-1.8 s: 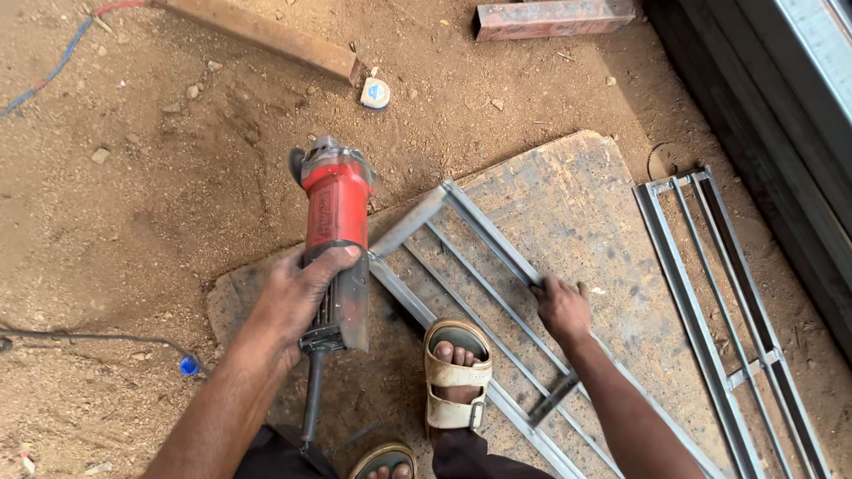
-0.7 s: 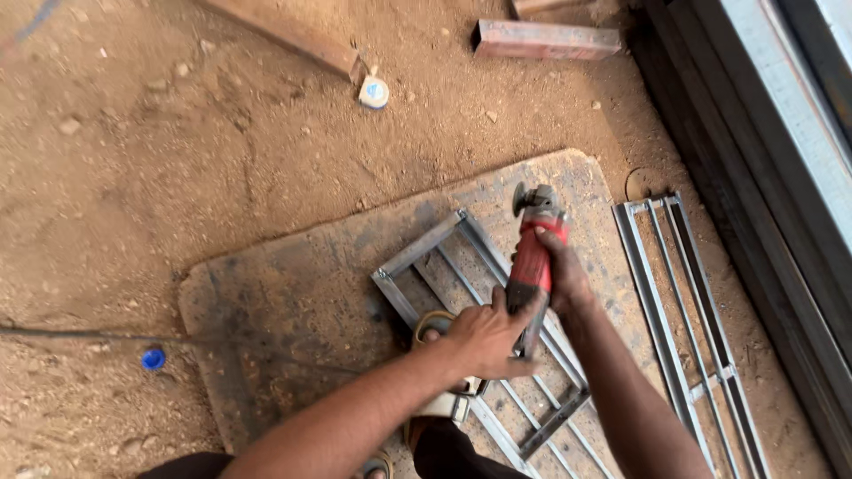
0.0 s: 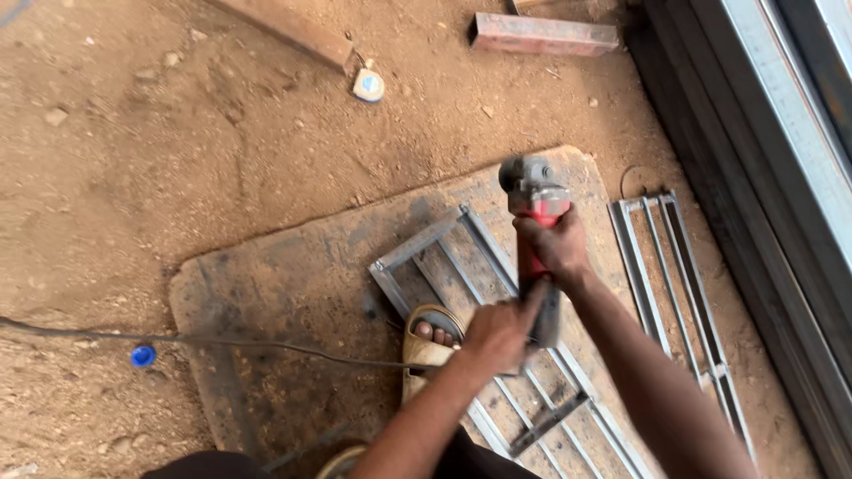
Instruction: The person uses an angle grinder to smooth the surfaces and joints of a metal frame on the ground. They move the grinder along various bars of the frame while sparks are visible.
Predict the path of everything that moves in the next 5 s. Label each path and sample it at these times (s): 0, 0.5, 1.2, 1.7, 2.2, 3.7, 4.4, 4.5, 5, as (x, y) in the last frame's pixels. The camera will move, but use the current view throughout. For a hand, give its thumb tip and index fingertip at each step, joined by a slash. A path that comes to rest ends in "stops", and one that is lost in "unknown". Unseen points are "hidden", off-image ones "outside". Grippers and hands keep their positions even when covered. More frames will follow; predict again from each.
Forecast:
left hand: (526, 354)/(537, 283) (554, 237)/(534, 236) (530, 227)/(524, 223) (531, 231)/(527, 229) (528, 228)/(522, 230) (527, 223)/(526, 225) (531, 218)/(531, 217) (530, 215)/(533, 213) (531, 220)/(530, 219)
right hand: (516, 224)/(543, 207) (516, 253)/(537, 225) (504, 247)/(533, 216) (506, 250)/(536, 218) (510, 244)/(537, 216) (510, 239)/(539, 207) stops

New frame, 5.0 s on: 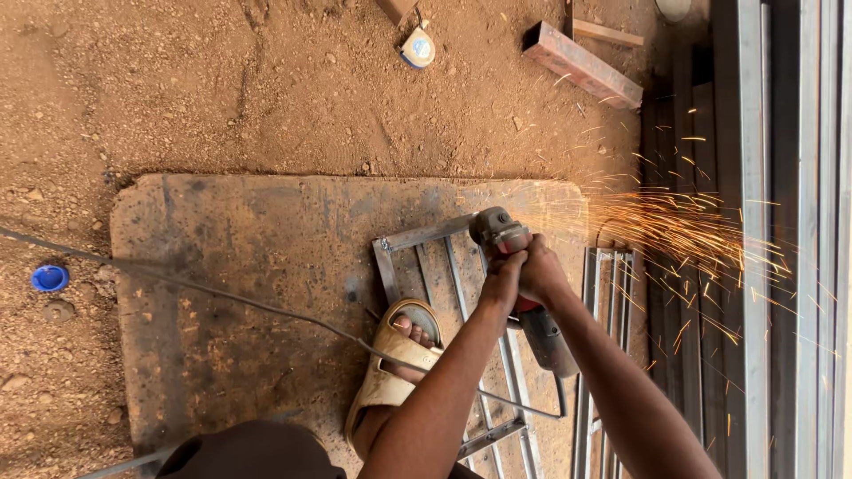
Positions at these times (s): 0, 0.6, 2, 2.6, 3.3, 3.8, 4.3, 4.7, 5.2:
red angle grinder: (524, 289) (521, 286) (524, 296) (449, 299) (436, 306) (430, 307) (444, 314) (441, 308) (441, 307)
left hand: (523, 254)/(514, 252) (521, 252)/(510, 246) (519, 270)/(513, 268) (446, 286)/(447, 273) (434, 297)/(438, 281) (423, 294)/(436, 270) (435, 288)/(451, 281) (434, 290)/(449, 282) (436, 289)/(448, 273)
right hand: (494, 266)/(532, 246) (490, 263)/(528, 243) (510, 275)/(535, 254) (436, 285)/(461, 256) (423, 304)/(445, 261) (415, 297)/(445, 272) (427, 291)/(459, 276) (420, 289)/(452, 273) (423, 290)/(454, 264)

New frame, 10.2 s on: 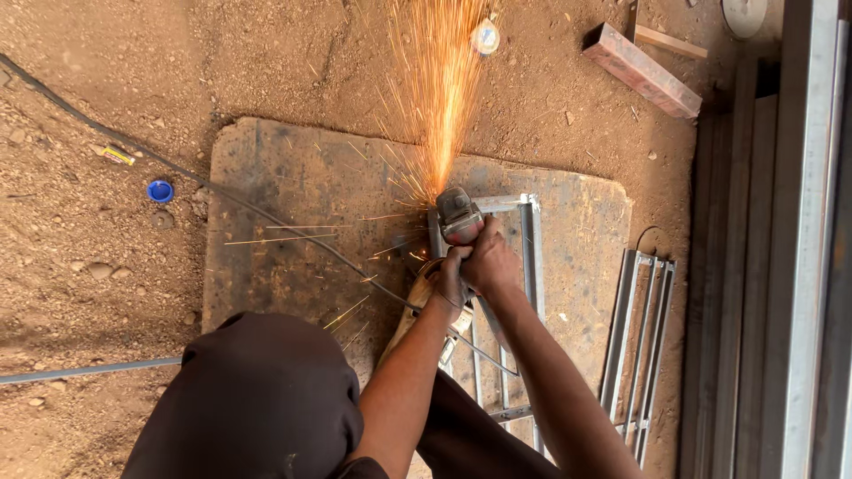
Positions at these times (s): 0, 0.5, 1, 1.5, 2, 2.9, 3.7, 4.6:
red angle grinder: (474, 262) (474, 260) (477, 260) (477, 261) (481, 266) (482, 267) (478, 268) (618, 257)
left hand: (469, 249)/(484, 234) (466, 245)/(486, 237) (469, 245)/(485, 235) (470, 245)/(489, 236) (474, 249)/(486, 237) (475, 249)/(492, 244) (472, 250)/(487, 234) (554, 300)/(599, 269)
right hand: (463, 253)/(489, 222) (458, 246)/(489, 226) (464, 246)/(494, 227) (468, 246)/(494, 232) (472, 253)/(493, 231) (474, 249)/(497, 235) (466, 258)/(493, 230) (646, 235)/(621, 226)

